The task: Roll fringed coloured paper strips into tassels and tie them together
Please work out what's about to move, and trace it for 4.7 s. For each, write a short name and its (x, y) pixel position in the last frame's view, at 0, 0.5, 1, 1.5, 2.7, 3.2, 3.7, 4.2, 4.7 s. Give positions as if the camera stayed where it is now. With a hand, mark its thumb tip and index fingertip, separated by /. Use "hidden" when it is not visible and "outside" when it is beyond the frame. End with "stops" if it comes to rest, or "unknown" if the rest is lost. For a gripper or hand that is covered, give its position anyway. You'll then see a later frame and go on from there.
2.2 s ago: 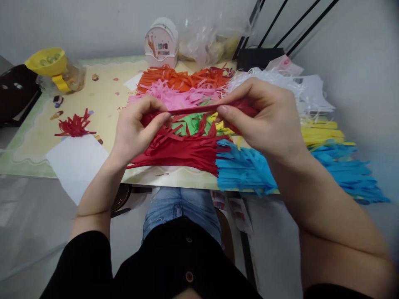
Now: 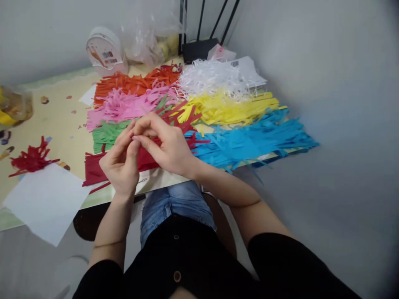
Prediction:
red fringed paper tassel: (142, 151) (148, 164) (153, 159) (143, 160) (119, 178) (31, 153) (34, 168) (35, 164) (35, 164)
left hand: (134, 139)/(137, 130) (120, 149)/(127, 144) (156, 140)/(155, 142) (154, 144)/(153, 146) (137, 156)/(143, 161) (16, 144)/(16, 144) (59, 167)/(63, 164) (139, 159)/(142, 151) (81, 166)/(77, 159)
right hand: (133, 141)/(126, 140) (201, 123)/(200, 124) (194, 121)/(192, 121) (149, 146)/(153, 142) (130, 151)/(137, 146) (119, 137)/(119, 129) (142, 144)/(141, 142) (150, 167)/(142, 160) (150, 164)/(142, 157)

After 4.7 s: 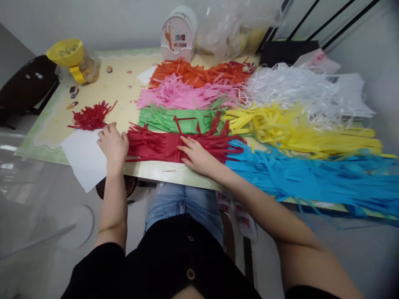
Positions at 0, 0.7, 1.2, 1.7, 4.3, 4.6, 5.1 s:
green fringed paper tassel: (181, 120) (189, 120) (192, 120) (192, 119) (213, 82) (217, 82) (229, 90)
left hand: (125, 132)/(123, 124) (183, 132)/(186, 125) (188, 133)/(186, 128) (184, 128)/(186, 126) (188, 91)/(189, 92) (180, 85)/(192, 82) (206, 100)/(210, 87)
right hand: (183, 153)/(177, 144) (198, 131)/(198, 129) (201, 127)/(199, 127) (201, 127)/(199, 126) (230, 82)/(234, 78) (249, 71)/(250, 63) (268, 75)/(240, 68)

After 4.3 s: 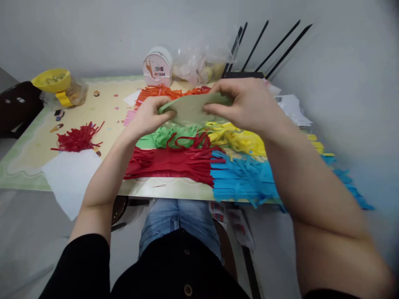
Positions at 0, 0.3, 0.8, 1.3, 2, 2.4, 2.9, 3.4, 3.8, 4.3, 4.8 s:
green fringed paper tassel: (190, 108) (193, 108) (203, 114) (197, 116) (201, 122) (198, 124) (192, 121) (191, 123) (191, 116) stops
left hand: (170, 115)/(172, 115) (163, 111)/(173, 108) (186, 123)/(188, 112) (170, 111)/(174, 105) (185, 134)/(180, 123) (183, 133)/(171, 128) (179, 125)/(163, 128) (179, 130)/(169, 123) (175, 120)/(173, 118) (168, 116)/(164, 125) (174, 124)/(170, 123)
right hand: (202, 109)/(206, 105) (215, 101)/(214, 96) (227, 105)/(207, 100) (225, 105)/(219, 102) (241, 119)/(215, 130) (212, 122)/(200, 97) (201, 124)/(212, 122) (200, 124)/(209, 121) (208, 119)/(209, 112) (213, 117)/(210, 123) (205, 120)/(208, 119)

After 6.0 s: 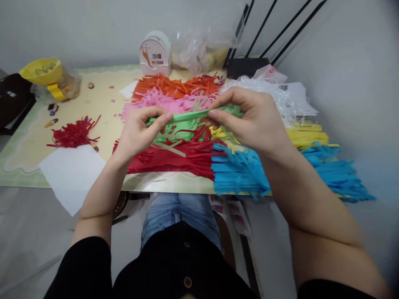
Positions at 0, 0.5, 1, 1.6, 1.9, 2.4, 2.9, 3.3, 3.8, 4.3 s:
green fringed paper tassel: (190, 115) (188, 117) (186, 120) (186, 127) (180, 125) (186, 127) (152, 90) (170, 117) (175, 128) (154, 128)
left hand: (178, 114)/(168, 129) (170, 121)/(172, 118) (162, 123)/(168, 123) (184, 131)/(179, 133) (179, 122)/(185, 123) (181, 113)/(181, 114) (123, 63)/(127, 74) (162, 92)/(158, 94) (169, 111)/(166, 112) (145, 106)/(144, 105)
right hand: (206, 114)/(207, 115) (203, 118)/(201, 114) (205, 123)/(201, 119) (199, 140)/(188, 143) (186, 127)/(186, 131) (179, 108)/(176, 113) (231, 137)/(232, 143) (226, 134)/(225, 136) (227, 137)/(227, 138) (224, 136)/(225, 138)

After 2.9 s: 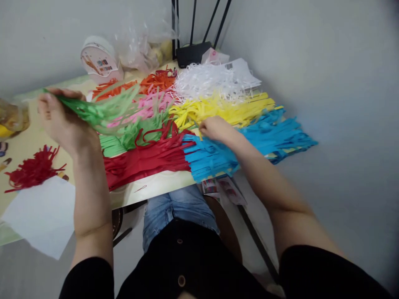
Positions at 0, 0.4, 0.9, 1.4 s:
green fringed paper tassel: (97, 110) (120, 133) (132, 141) (110, 148)
left hand: (46, 94)/(63, 101) (98, 114)/(101, 113) (119, 127)/(119, 127) (88, 130)/(90, 128)
right hand: (195, 129)/(197, 134) (192, 127)/(192, 128) stops

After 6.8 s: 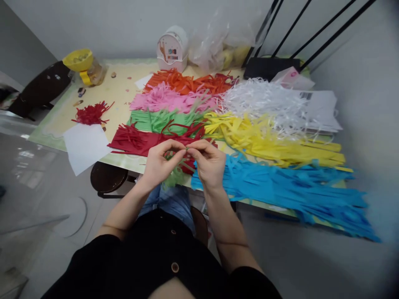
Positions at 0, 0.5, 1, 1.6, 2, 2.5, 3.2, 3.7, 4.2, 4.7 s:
green fringed paper tassel: (175, 172) (174, 166) (167, 174) (140, 167) (145, 167) (144, 167) (139, 158) (142, 160) (141, 164) (140, 165)
left hand: (187, 151)/(185, 154) (189, 148)/(189, 151) (173, 154)/(174, 155) (150, 152)/(150, 153) (153, 154)/(153, 155) (152, 148)/(149, 150) (148, 138)/(147, 139) (150, 140)/(148, 143) (146, 144)/(149, 145) (143, 144)/(147, 146)
right hand: (186, 148)/(186, 150) (189, 148)/(190, 145) (175, 152)/(175, 153) (148, 151)/(150, 150) (149, 153)/(153, 151) (152, 149)/(150, 147) (150, 137)/(149, 136) (150, 139)/(152, 139) (146, 142)/(150, 141) (140, 143)/(146, 142)

